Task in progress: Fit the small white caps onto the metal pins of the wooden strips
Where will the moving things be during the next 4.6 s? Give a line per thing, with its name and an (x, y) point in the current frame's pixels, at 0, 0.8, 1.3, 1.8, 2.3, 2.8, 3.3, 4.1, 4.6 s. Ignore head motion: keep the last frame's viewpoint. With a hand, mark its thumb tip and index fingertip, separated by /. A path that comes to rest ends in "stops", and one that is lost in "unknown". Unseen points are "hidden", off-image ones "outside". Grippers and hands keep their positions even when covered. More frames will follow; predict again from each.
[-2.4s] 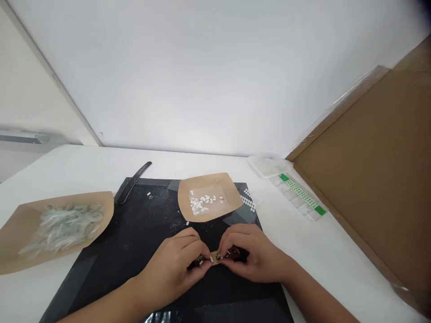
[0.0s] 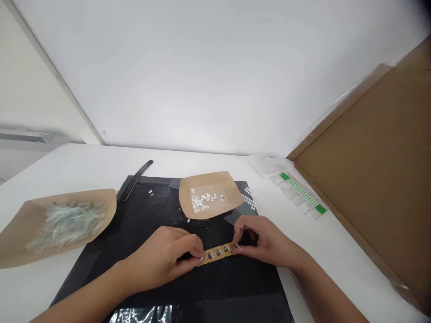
right hand: (233, 252)/(237, 242) (237, 247)/(232, 237) (234, 257)/(227, 238) (230, 250)/(224, 241) (225, 256)/(219, 243) (216, 255)/(210, 241) (211, 256)/(208, 235) (212, 256)/(206, 236) (213, 260)/(207, 236)

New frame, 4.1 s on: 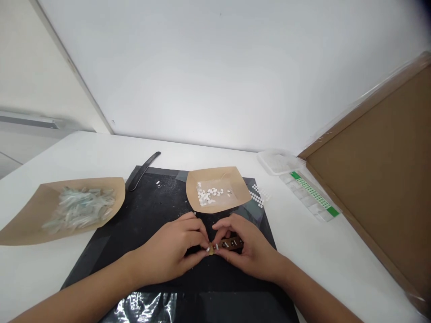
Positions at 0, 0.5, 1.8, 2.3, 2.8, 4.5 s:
wooden strip with five metal pins: (223, 246) (223, 245) (220, 237) stops
left hand: (206, 252)/(210, 254) (207, 251)/(208, 254) (197, 221)/(202, 213) (103, 184)/(104, 158) (88, 209)/(98, 202) (62, 208)/(56, 213)
right hand: (219, 250)/(214, 230) (219, 254)/(214, 230) (244, 219)/(237, 219) unknown

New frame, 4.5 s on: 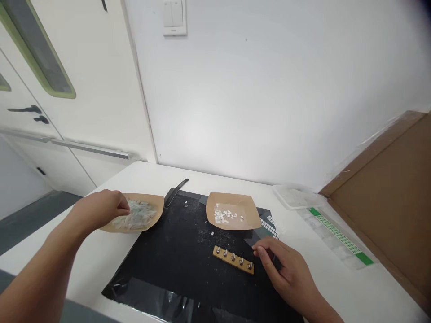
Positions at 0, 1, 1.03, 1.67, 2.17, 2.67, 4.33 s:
left hand: (130, 210)/(125, 214) (137, 200)/(132, 201) (137, 201)/(133, 201) (142, 198)/(135, 203) (143, 192)/(137, 194) unknown
right hand: (261, 249)/(256, 253) (256, 250)/(253, 257) (256, 250)/(253, 257) (254, 250)/(254, 258) (253, 248)/(252, 257) (252, 247)/(252, 258) (138, 199)/(138, 203)

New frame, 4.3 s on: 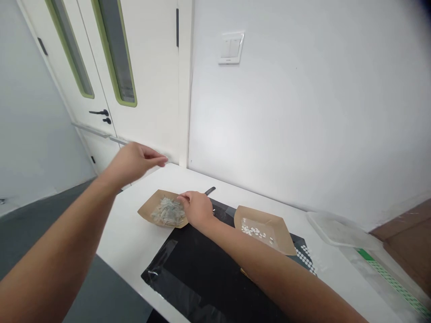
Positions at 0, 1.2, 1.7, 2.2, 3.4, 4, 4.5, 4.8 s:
black curved nail file: (207, 192) (207, 194) (202, 195) (206, 195) (273, 231) (272, 234) (269, 230) (267, 230)
small clear plastic nail tip: hidden (255, 212) (287, 237) (292, 238) (293, 240) (280, 235) (275, 230) (274, 229)
left hand: (168, 160)/(161, 166) (211, 196)/(209, 190) (202, 200)/(200, 194) (210, 193)/(208, 187) (268, 232)/(270, 236) (274, 235)/(277, 245) (269, 232)/(275, 239) (267, 232)/(272, 240)
right hand: (177, 198)/(176, 201) (260, 208)/(258, 212) (299, 238)/(294, 231) (305, 242)/(294, 240) (296, 241)/(293, 246) (286, 237)/(285, 246) (280, 231)/(280, 243) (278, 230)/(281, 245)

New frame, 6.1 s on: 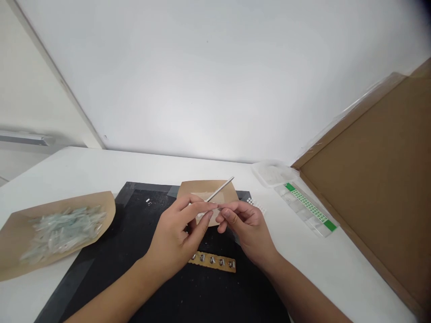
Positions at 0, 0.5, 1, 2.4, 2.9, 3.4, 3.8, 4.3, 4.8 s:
black curved nail file: (209, 199) (212, 203) (218, 211) (216, 217) stops
small clear plastic nail tip: (218, 208) (219, 216) (221, 221) (230, 211) (225, 211) (226, 207) (219, 215) (222, 211) (222, 211)
left hand: (208, 214)/(218, 209) (211, 217)/(217, 217) (217, 220)/(218, 225) (212, 220)/(220, 208) (218, 224)/(223, 224) (216, 223)/(221, 233) (214, 222)/(215, 239) (216, 221)/(220, 231) (216, 222)/(224, 225)
right hand: (222, 209)/(219, 212) (221, 216)/(219, 223) (228, 222)/(221, 220) (232, 213)/(231, 215) (229, 212)/(231, 221) (228, 208)/(232, 220) (225, 211)/(228, 223) stops

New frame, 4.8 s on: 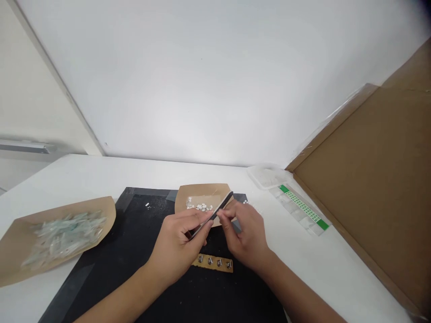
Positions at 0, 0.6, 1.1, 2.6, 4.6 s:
black curved nail file: (212, 217) (212, 217) (211, 216) (209, 213) (186, 187)
left hand: (213, 221)/(220, 225) (211, 221)/(219, 219) (210, 221)/(218, 213) (209, 217)/(216, 210) (190, 194)/(187, 187)
right hand: (222, 213)/(225, 222) (222, 209)/(225, 219) (222, 210)/(225, 221) (218, 209)/(222, 220) (92, 212)/(88, 218)

